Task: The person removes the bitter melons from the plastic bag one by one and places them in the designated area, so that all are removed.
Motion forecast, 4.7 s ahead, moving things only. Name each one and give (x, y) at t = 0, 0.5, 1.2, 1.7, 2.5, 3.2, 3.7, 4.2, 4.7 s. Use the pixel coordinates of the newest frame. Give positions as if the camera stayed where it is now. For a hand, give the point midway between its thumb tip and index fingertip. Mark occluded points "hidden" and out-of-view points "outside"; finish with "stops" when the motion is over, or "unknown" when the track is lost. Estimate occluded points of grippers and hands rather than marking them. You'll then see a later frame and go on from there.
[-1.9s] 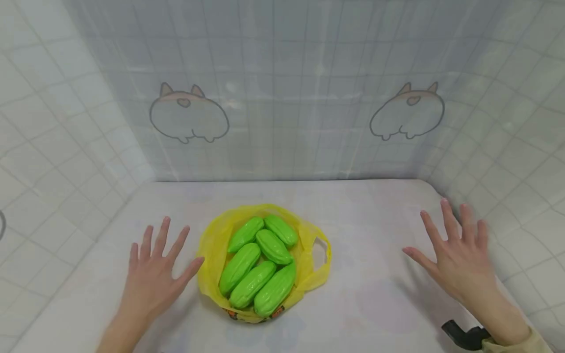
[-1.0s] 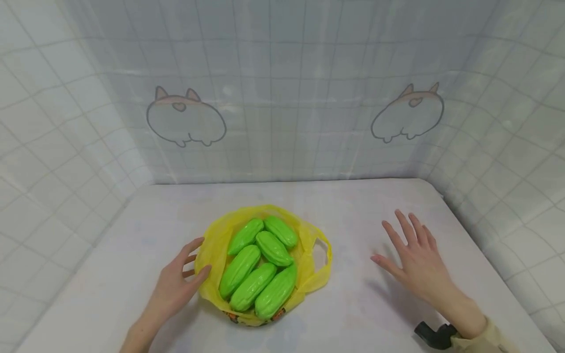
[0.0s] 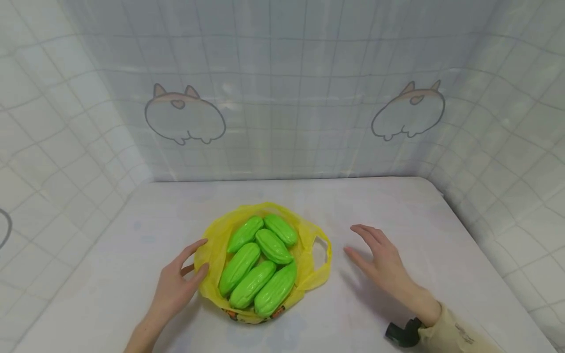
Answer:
right hand: (343, 242) (330, 242) (307, 244) (296, 245) (284, 241) (279, 247) (281, 246) (284, 243) (291, 239)

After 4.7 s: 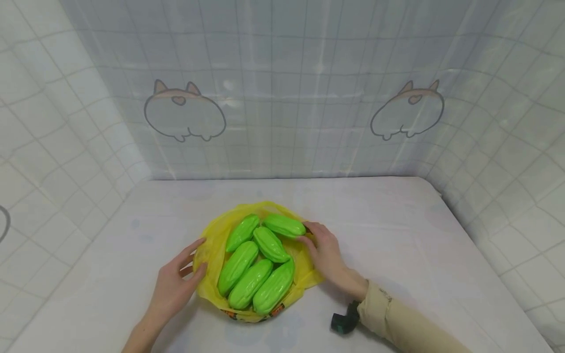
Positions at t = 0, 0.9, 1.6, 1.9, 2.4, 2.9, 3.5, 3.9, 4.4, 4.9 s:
green bitter melon: (285, 226) (305, 229) (328, 229) (337, 229) (350, 233) stops
right hand: (291, 233) (315, 235) (341, 234) (351, 234) (365, 238) (368, 236) (368, 233) stops

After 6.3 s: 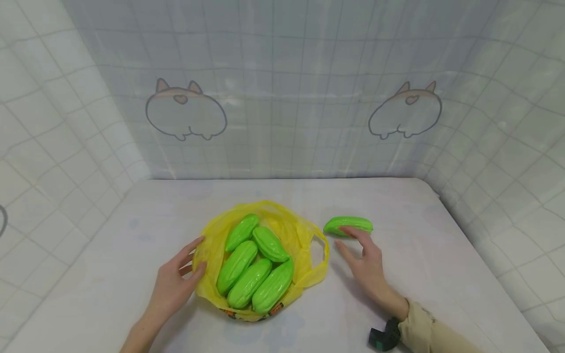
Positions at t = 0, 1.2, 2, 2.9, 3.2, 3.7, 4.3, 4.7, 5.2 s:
green bitter melon: (269, 244) (269, 244) (269, 244) (269, 244) (269, 244) (272, 242) (275, 243) (278, 244) (286, 245)
right hand: (332, 238) (281, 253) (270, 252) (271, 254) (273, 253) (276, 251) (281, 249) (284, 250) (293, 251)

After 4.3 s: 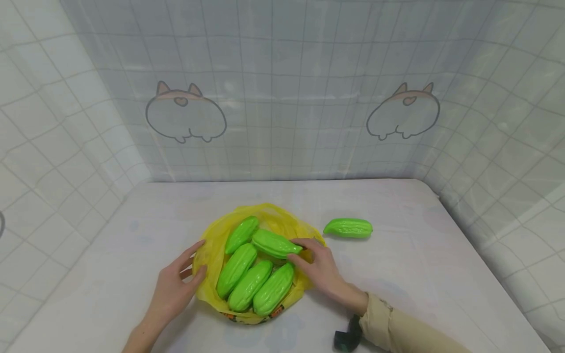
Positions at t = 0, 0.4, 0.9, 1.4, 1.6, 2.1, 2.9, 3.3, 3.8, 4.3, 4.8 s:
green bitter melon: (275, 245) (278, 245) (286, 246) (297, 247) (302, 247) (312, 246) (333, 246) (343, 246) (352, 246) stops
right hand: (281, 251) (284, 252) (293, 252) (306, 251) (311, 251) (322, 250) (343, 248) (354, 248) (363, 250) stops

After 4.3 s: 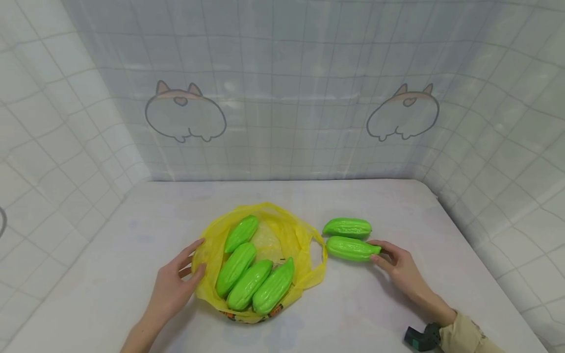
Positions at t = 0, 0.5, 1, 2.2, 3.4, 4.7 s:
right hand: (362, 251) (362, 249) (365, 245) (366, 244) (374, 237) (307, 256)

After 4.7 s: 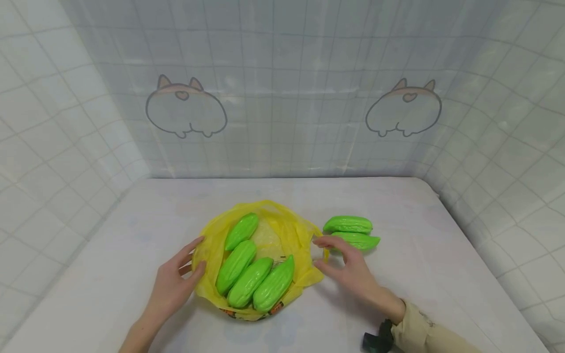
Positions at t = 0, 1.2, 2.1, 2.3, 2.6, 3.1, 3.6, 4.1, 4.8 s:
green bitter melon: (274, 285) (274, 285) (272, 288) (272, 288) (271, 289) (271, 290) (271, 291) (276, 288) (297, 280)
right hand: (307, 254) (280, 270) (280, 273) (281, 273) (282, 273) (282, 274) (284, 275) (290, 274) (312, 271)

